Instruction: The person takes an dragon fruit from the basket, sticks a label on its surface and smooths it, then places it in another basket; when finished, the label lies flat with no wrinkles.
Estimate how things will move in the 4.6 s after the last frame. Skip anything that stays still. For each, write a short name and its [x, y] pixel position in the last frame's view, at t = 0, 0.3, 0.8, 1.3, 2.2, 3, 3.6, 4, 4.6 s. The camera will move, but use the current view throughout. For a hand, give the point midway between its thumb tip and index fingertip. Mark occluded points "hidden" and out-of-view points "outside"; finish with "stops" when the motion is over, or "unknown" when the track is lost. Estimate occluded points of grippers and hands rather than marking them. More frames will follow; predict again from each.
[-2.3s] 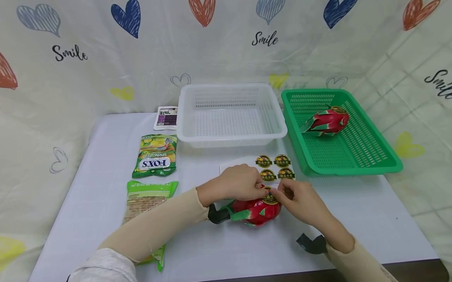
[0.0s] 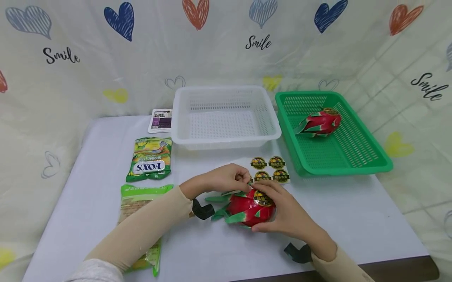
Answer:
red dragon fruit: [250, 208] [247, 208] [246, 208] [243, 210] [312, 201] [348, 145] [345, 150] [339, 154] [339, 154]
round black and gold label: [263, 198] [259, 201] [260, 201] [256, 205] [337, 190] [373, 132] [365, 139] [356, 143] [356, 144]
left hand: [253, 189] [264, 167] [294, 158] [305, 153] [307, 153] stops
right hand: [257, 205] [251, 208] [254, 208] [248, 211] [326, 201] [358, 137] [353, 142] [347, 148] [346, 146]

